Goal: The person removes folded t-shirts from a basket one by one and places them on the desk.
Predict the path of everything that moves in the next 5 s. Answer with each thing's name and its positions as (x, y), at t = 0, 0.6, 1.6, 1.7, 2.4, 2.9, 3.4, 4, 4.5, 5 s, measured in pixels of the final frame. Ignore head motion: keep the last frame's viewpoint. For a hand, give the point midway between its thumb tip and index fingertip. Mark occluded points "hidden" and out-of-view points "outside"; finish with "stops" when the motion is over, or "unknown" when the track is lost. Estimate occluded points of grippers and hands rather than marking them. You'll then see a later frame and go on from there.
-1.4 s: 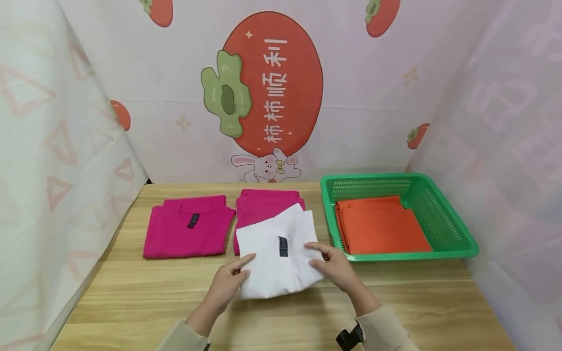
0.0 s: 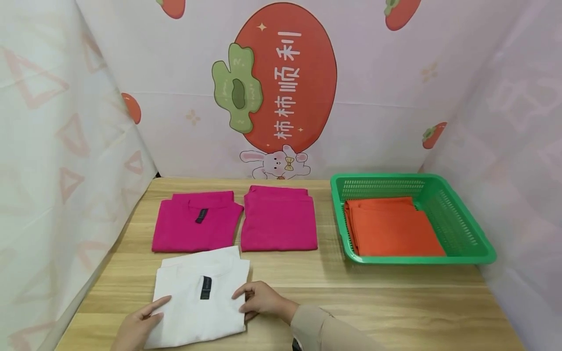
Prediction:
folded white t-shirt: (198, 298) (179, 302) (183, 302) stops
left hand: (166, 307) (144, 313) (140, 302) (141, 297) (204, 264) (261, 248) (317, 242) (365, 239) (385, 240) (379, 238)
right hand: (234, 308) (216, 316) (239, 297) (243, 292) (298, 263) (352, 246) (391, 237) (419, 223) (429, 223) (425, 231)

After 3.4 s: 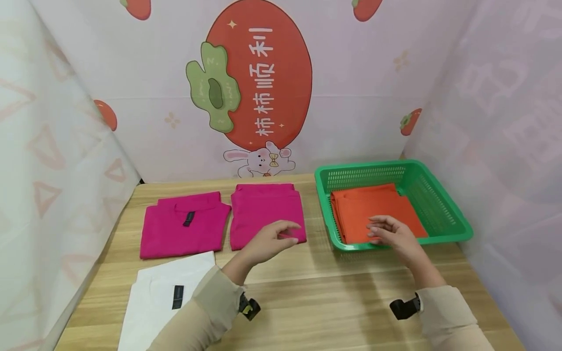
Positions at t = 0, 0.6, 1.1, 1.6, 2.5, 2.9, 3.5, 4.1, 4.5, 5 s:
folded orange t-shirt: (376, 213) (376, 213) (376, 213) (376, 213) (374, 216) (374, 216) (378, 214) (382, 204) (371, 206) (328, 219)
left hand: (300, 235) (347, 228) (367, 228) (363, 227) unknown
right hand: (372, 225) (399, 209) (410, 209) (407, 216) (408, 223) (406, 221) (406, 214) (413, 196) (401, 200) (361, 213)

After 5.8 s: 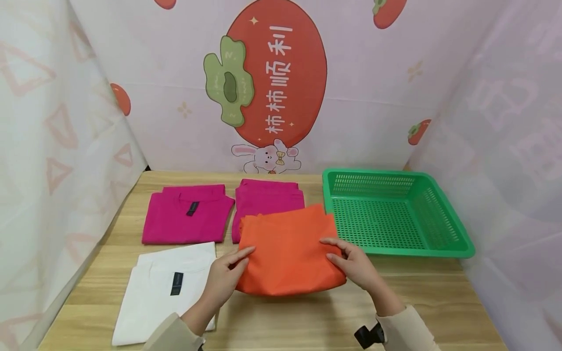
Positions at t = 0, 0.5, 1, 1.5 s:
folded orange t-shirt: (289, 252) (280, 275) (277, 286) (278, 291)
left hand: (251, 255) (244, 278) (239, 293) (241, 302)
right hand: (323, 250) (314, 273) (311, 286) (314, 298)

